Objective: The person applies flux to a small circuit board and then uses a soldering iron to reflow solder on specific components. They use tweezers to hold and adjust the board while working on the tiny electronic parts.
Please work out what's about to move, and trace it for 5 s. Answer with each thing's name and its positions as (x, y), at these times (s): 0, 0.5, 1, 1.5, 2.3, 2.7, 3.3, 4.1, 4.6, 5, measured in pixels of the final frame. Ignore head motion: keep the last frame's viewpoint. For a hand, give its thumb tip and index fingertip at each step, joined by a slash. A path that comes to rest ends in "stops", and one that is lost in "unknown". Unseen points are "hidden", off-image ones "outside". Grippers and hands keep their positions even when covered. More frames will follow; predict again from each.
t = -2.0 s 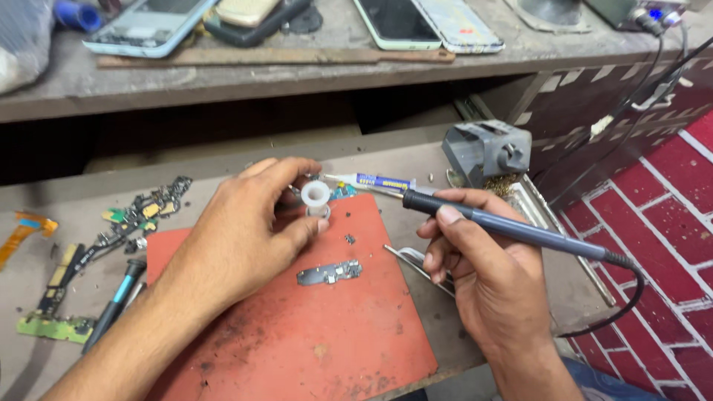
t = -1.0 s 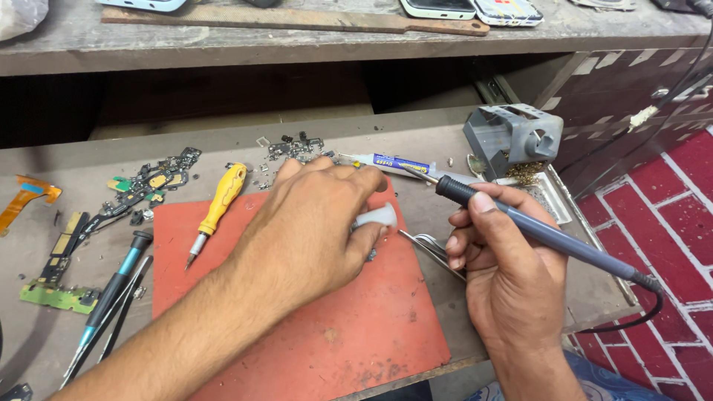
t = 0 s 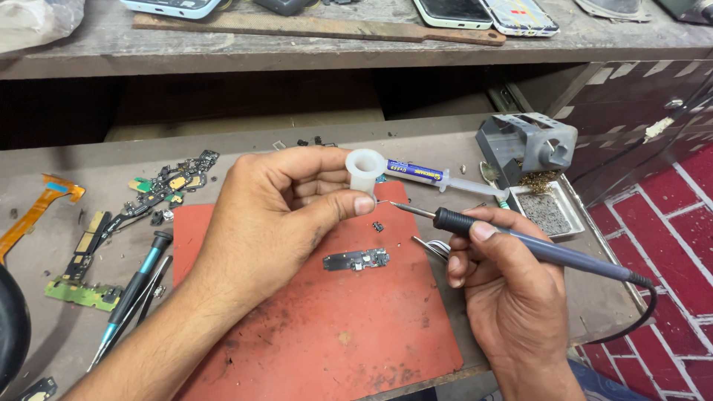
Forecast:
white plastic solder spool: (364, 175) (369, 180) (369, 180) (369, 181) (369, 180) (368, 181) (363, 178) (370, 181) (361, 174) (345, 172)
left hand: (364, 200)/(369, 161) (369, 206)/(374, 166) (368, 203)/(373, 166) (369, 203)/(374, 167) (368, 206)/(374, 164) (367, 205)/(372, 163) (361, 204)/(367, 162) (367, 205)/(373, 163) (363, 195)/(366, 159) (348, 187)/(336, 165)
right hand: (487, 230)/(470, 216) (489, 228)/(474, 217) (489, 228)/(473, 218) (489, 228)/(471, 218) (488, 229)/(469, 219) (488, 228)/(470, 218) (490, 229)/(470, 218) (488, 229)/(469, 219) (489, 229)/(470, 219) (509, 226)/(484, 205)

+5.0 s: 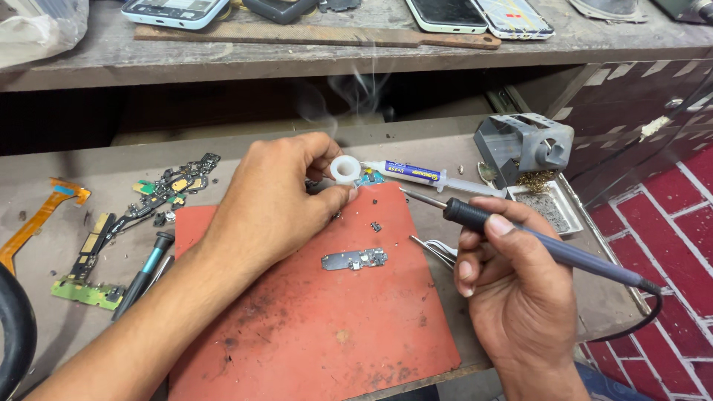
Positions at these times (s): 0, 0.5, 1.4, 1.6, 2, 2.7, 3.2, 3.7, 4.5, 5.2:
blue-grey soldering iron: (530, 238) (533, 246) (510, 336) (492, 339) stops
white plastic solder spool: (345, 175) (348, 189) stops
left hand: (348, 189)/(336, 168) (319, 237)/(321, 221) (340, 273)/(342, 270) stops
right hand: (506, 227)/(482, 206) (528, 225)/(499, 204) (427, 314)/(432, 289) (415, 314)/(424, 288) (412, 316)/(424, 289) (416, 316)/(427, 293) (415, 312)/(424, 289) stops

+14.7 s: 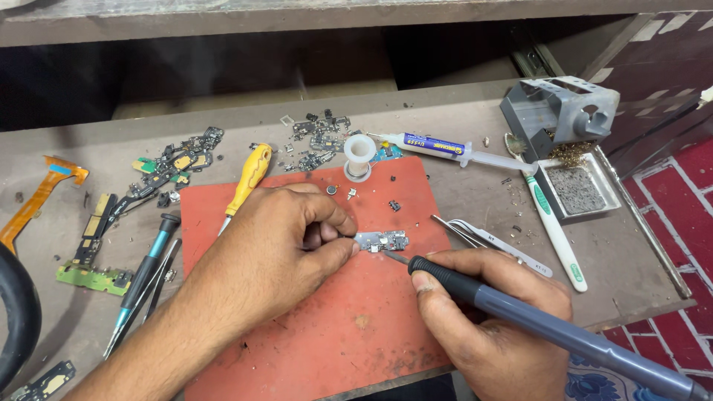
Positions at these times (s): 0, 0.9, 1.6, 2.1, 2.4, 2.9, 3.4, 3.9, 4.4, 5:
blue-grey soldering iron: (522, 316) (523, 317) (523, 323) (546, 313) (572, 301) (594, 302) (595, 302) (566, 301) (542, 304) (525, 306)
small dark oblong circuit board: (377, 241) (377, 243) (377, 242) (376, 241) (377, 235) (398, 226) (396, 201) (379, 238) stops
left hand: (351, 249)/(350, 233) (349, 249)/(350, 236) (348, 249)/(349, 235) (343, 246)/(340, 232) (353, 241)/(351, 221) (393, 238)/(391, 214) (390, 202)/(402, 188) (352, 240)/(353, 212) (358, 254)/(351, 235) (356, 255)/(354, 234)
right hand: (425, 280)/(433, 263) (424, 282)/(434, 264) (425, 279)/(437, 263) (449, 276)/(453, 255) (477, 260)/(475, 243) (500, 250)/(498, 233) (505, 249)/(503, 232) (470, 257)/(471, 242) (441, 264)/(447, 241) (432, 268)/(440, 248)

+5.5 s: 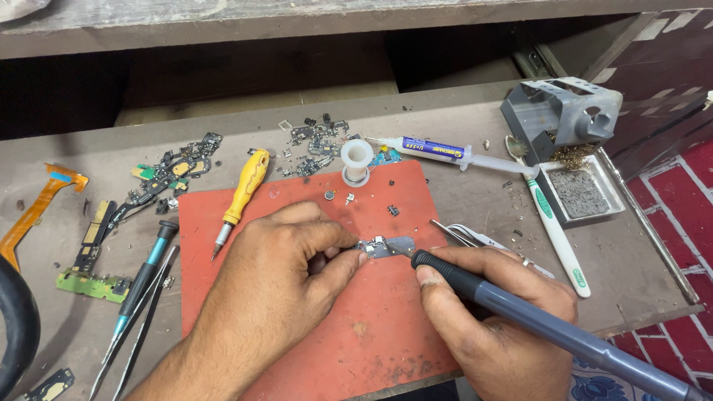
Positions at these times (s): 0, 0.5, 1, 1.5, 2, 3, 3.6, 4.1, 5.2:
blue-grey soldering iron: (521, 313) (522, 313) (523, 313) (518, 311) (520, 312) (519, 310) (513, 301) stops
right hand: (428, 275)/(436, 255) (430, 273)/(435, 253) (431, 270)/(437, 250) (427, 271)/(433, 251) (428, 271)/(433, 251) (426, 270)/(432, 249) (429, 270)/(438, 246) (430, 271)/(439, 245) (426, 264)/(435, 240)

